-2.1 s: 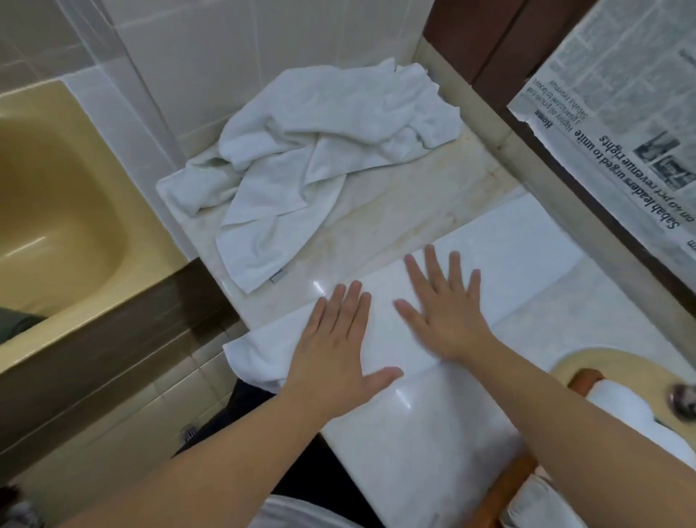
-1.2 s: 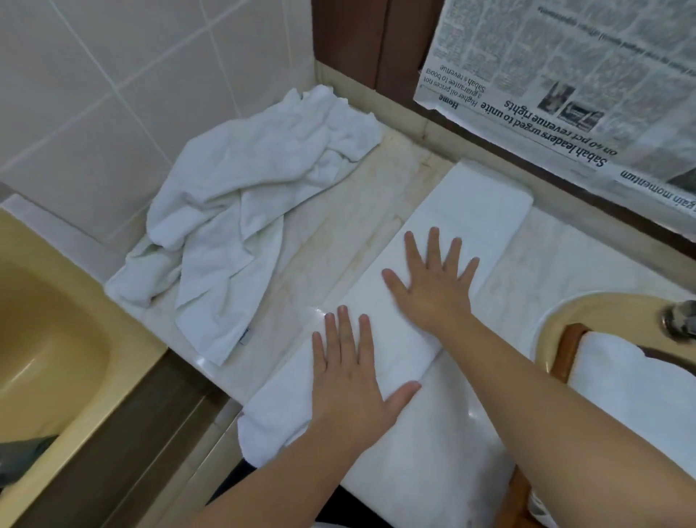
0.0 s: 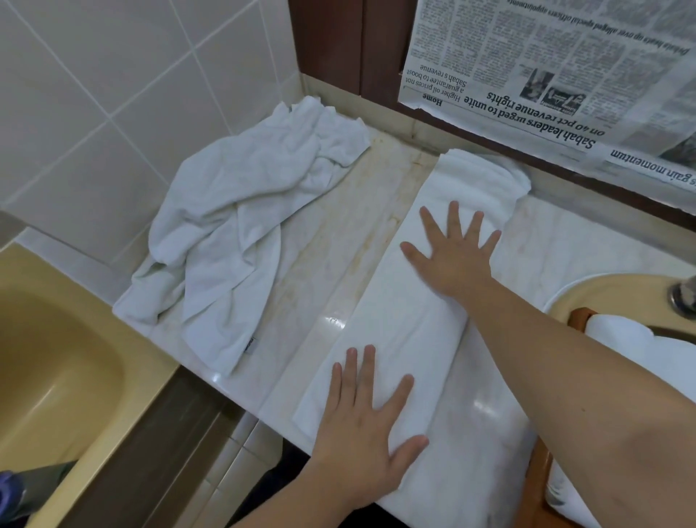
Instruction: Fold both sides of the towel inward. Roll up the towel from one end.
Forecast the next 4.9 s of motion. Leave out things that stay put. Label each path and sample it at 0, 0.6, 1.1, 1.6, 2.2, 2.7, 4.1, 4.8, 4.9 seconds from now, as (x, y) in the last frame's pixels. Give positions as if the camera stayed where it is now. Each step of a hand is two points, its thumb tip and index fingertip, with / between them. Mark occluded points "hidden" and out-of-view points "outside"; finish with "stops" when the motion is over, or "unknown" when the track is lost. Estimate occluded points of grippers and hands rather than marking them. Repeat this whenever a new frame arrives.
folded white hand towel: (419, 305) (416, 310) (412, 316) (425, 296) (404, 313) (398, 330) (407, 314) (410, 320) (407, 325)
left hand: (419, 419)/(406, 368) (431, 403)/(397, 327) (422, 435)/(389, 350) (398, 416)/(394, 349) (316, 446)/(331, 405) (306, 443)/(317, 431) (326, 391)/(341, 380) (336, 433)/(347, 419) (332, 424)/(346, 412)
right hand: (407, 243)/(428, 212) (393, 238)/(419, 206) (401, 256)/(428, 226) (408, 276)/(428, 246) (370, 467)/(379, 436) (379, 501)/(381, 481) (413, 441)/(410, 431) (379, 459)/(379, 444) (379, 457)/(372, 444)

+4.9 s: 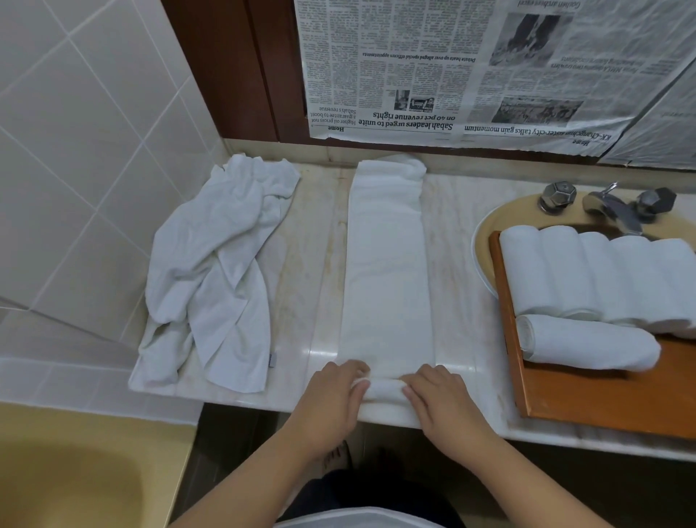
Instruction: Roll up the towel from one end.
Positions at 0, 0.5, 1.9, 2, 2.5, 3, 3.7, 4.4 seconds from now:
folded white hand towel: (387, 285) (387, 289) (388, 272) stops
left hand: (365, 378)/(370, 369) (360, 401)/(366, 378) (352, 341)/(359, 334) (353, 332)/(356, 326) (352, 351)/(351, 331) (348, 321)/(342, 333) (352, 343)/(353, 327) (357, 353)/(372, 337)
right hand: (408, 389)/(399, 384) (410, 409)/(410, 390) (432, 350)/(424, 349) (432, 339)/(430, 337) (428, 365)/(430, 345) (431, 324)/(430, 325) (428, 352)/(423, 335) (415, 356)/(400, 328)

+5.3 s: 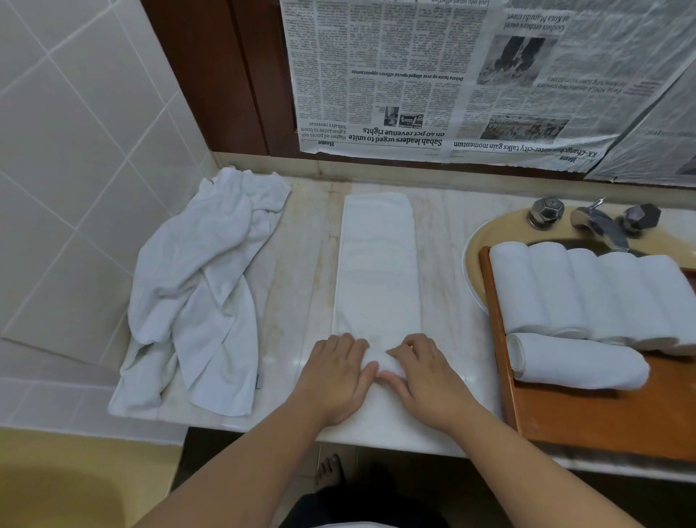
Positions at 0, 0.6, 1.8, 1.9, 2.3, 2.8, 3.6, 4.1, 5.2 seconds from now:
folded white hand towel: (377, 299) (379, 301) (375, 302) (376, 303) (374, 304) (378, 302) (364, 299) (370, 303) (360, 307)
left hand: (371, 361)/(361, 349) (364, 358)/(357, 345) (349, 349)/(339, 336) (350, 355)/(340, 337) (347, 338)/(340, 361) (346, 336)/(340, 324) (350, 324)/(331, 328) (356, 337)/(338, 316) (360, 337)/(345, 322)
right hand: (387, 370)/(392, 354) (386, 352)/(395, 350) (411, 344)/(406, 338) (410, 340)/(406, 339) (413, 332)/(420, 342) (408, 335)/(410, 331) (406, 321)/(409, 314) (403, 333)/(397, 322) (400, 315)/(402, 322)

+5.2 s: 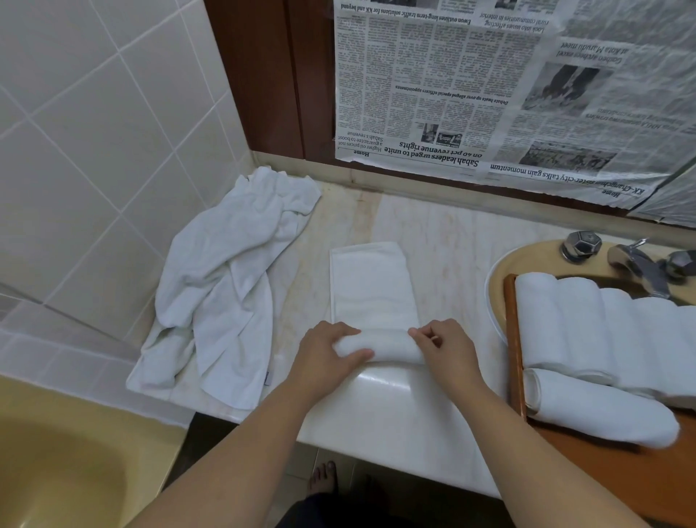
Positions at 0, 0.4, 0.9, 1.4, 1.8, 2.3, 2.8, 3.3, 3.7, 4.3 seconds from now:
folded white hand towel: (375, 319) (379, 316) (378, 312) (379, 311) (385, 324) (391, 326) (397, 320) (395, 329) (396, 326) (397, 321)
left hand: (372, 349)/(358, 332) (371, 334)/(358, 321) (353, 315)/(339, 328) (354, 322)/(346, 308) (358, 329)/(355, 321) (361, 331)/(372, 317) (376, 353)/(370, 314) (375, 351)/(376, 318) (389, 346)/(378, 315) (372, 344)/(384, 315)
right hand: (415, 333)/(416, 340) (414, 339)/(409, 329) (418, 320)/(417, 338) (412, 337)/(410, 329) (411, 345)/(416, 338) (416, 333)/(419, 341) (395, 351)/(423, 327) (396, 356)/(421, 335) (387, 352)/(422, 319) (399, 340)/(409, 313)

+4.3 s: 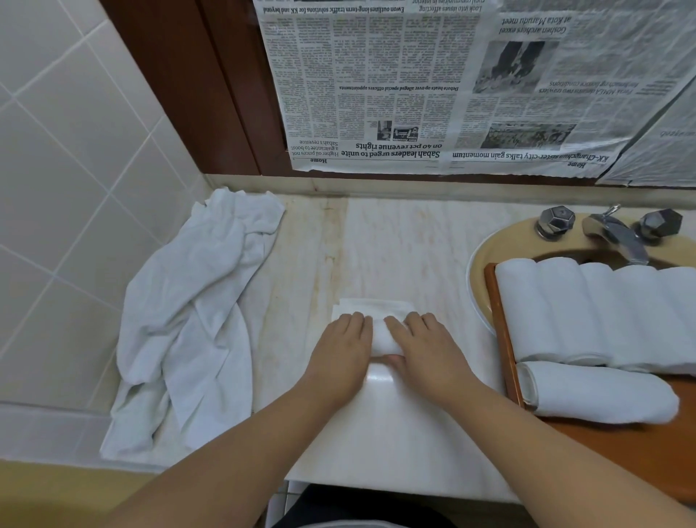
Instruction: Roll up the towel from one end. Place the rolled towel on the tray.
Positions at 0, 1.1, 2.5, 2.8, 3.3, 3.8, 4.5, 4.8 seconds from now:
folded white hand towel: (381, 333) (392, 333) (379, 352) (385, 337) (494, 351) outside outside outside
left hand: (359, 362)/(367, 329) (376, 351)/(378, 317) (366, 364)/(374, 326) (362, 352)/(380, 320) (454, 367)/(465, 341) (682, 387)/(631, 312) outside outside
right hand: (386, 353)/(393, 322) (404, 302)/(411, 314) (393, 373)/(396, 342) (407, 362)/(409, 330) (528, 387)/(519, 342) (679, 368)/(680, 331) outside outside

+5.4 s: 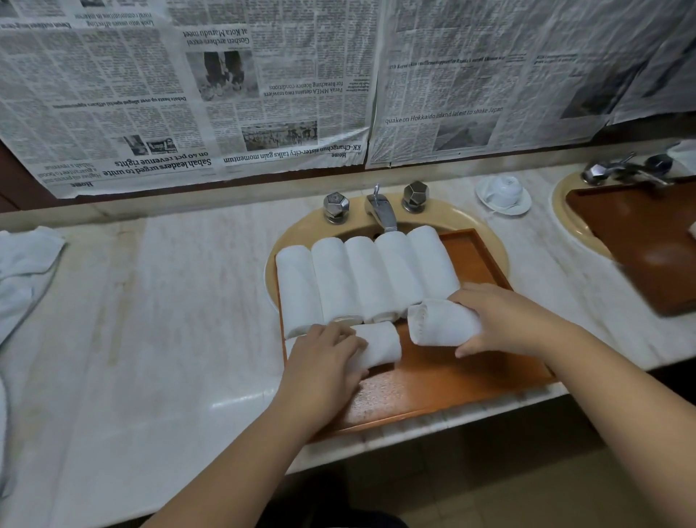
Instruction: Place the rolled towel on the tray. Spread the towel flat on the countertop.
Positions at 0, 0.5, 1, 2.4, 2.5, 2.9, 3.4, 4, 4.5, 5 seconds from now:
folded white hand towel: (454, 322) (436, 336) (441, 330) (443, 331) (443, 331) (443, 330) (437, 336) hidden hidden hidden
crumpled white towel: (17, 272) (17, 272) (17, 272) (17, 272) (17, 272) (17, 272) (17, 272) (17, 272) outside outside
left hand: (366, 368)/(363, 341) (355, 361)/(361, 341) (355, 360)/(360, 342) (350, 366)/(358, 346) (348, 367)/(355, 345) (347, 363)/(349, 345) (281, 362)/(278, 339) outside outside outside
right hand: (455, 358)/(443, 312) (430, 357)/(413, 311) (438, 349)/(429, 316) (426, 352)/(439, 320) (428, 352)/(439, 324) (424, 345)/(430, 319) (322, 335)/(323, 310) outside outside outside

